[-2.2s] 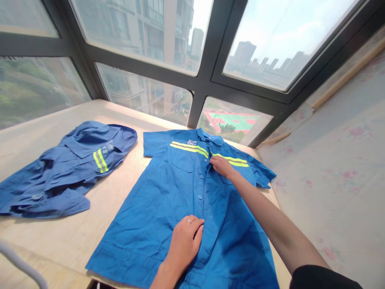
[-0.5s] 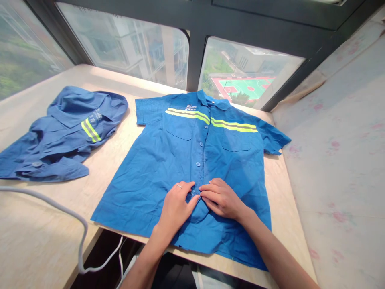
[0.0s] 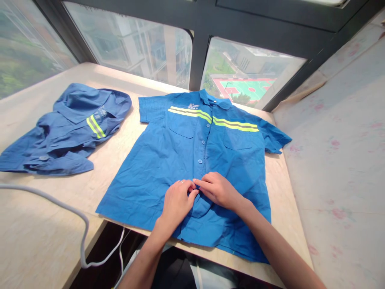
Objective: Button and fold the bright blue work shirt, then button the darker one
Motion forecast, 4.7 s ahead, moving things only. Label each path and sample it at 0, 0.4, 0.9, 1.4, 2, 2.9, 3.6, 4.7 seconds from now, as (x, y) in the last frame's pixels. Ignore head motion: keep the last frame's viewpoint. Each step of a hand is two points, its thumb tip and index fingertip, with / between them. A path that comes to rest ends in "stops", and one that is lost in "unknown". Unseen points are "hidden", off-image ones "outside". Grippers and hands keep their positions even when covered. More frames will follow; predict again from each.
left hand: (196, 191)/(194, 192) (194, 189)/(196, 191) (194, 191)/(197, 187) (194, 188)/(195, 184) (194, 188)/(194, 184) (194, 187)/(195, 185) (194, 186)/(195, 185) (192, 185)/(196, 182)
right hand: (201, 189)/(195, 183) (199, 187)/(200, 188) (200, 189)/(198, 190) (201, 190)/(199, 190) (201, 189)/(199, 190) (201, 184)/(203, 186) (203, 186)/(194, 184) (201, 186)/(194, 183)

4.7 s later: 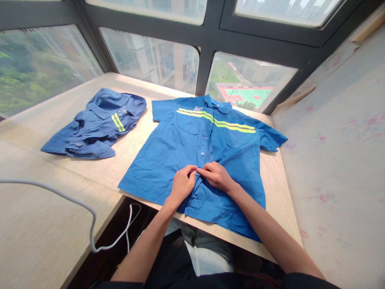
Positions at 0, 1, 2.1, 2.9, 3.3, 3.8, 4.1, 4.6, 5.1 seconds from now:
left hand: (195, 172)/(199, 169) (195, 177)/(200, 172) (195, 176)/(198, 174) (197, 175)/(199, 174) (197, 174)/(196, 171) (194, 174)/(196, 173) (195, 174)/(197, 174) (189, 191)/(191, 177) (186, 193)/(184, 178)
right hand: (203, 173)/(197, 171) (204, 172)/(198, 172) (203, 171)/(203, 171) (202, 177)/(201, 176) (202, 175)/(201, 178) (201, 173)/(201, 175) (200, 172)/(200, 173) (207, 169)/(205, 163) (206, 171)/(209, 158)

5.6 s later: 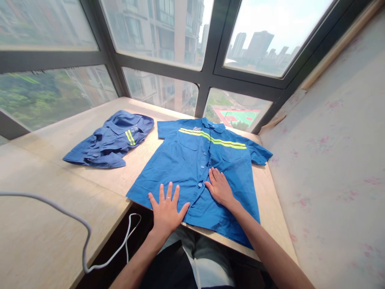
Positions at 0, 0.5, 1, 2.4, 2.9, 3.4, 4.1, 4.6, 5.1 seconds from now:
left hand: (186, 203)/(179, 185) (165, 193)/(160, 182) (147, 170)/(151, 172) (168, 130)/(166, 135) (162, 129)/(158, 131) (170, 132)/(164, 129) (200, 158)/(200, 157) (205, 156)/(199, 154) (208, 152)/(207, 154)

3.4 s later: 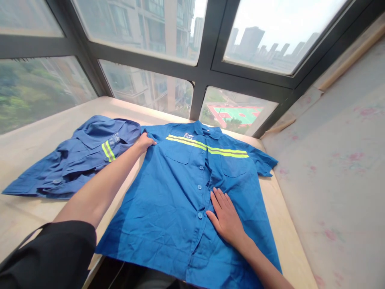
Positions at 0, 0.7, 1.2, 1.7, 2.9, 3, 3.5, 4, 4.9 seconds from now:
left hand: (161, 140)/(154, 137) (198, 173)/(198, 172) (205, 170)/(197, 167) (207, 164)/(207, 166) (202, 187)/(208, 183) (202, 187)/(206, 185) (204, 187)/(203, 186) (203, 185)/(204, 187) (205, 182)/(205, 179)
right hand: (207, 212)/(210, 193) (208, 210)/(210, 193) (207, 209)/(209, 192) (208, 209)/(210, 192) (206, 185)/(202, 178) (204, 184)/(199, 179) (211, 185)/(209, 187) (208, 185)/(204, 185) (210, 186)/(209, 186)

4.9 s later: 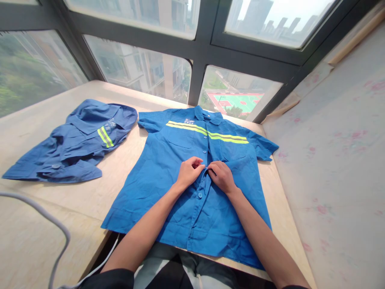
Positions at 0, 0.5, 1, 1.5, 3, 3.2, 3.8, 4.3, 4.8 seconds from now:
left hand: (204, 166)/(204, 163) (205, 165)/(203, 164) (205, 165)/(202, 161) (204, 164)/(203, 162) (203, 172)/(205, 164) (206, 172)/(207, 170) (204, 171)/(206, 166) (205, 172)/(207, 166) (206, 168)/(205, 160)

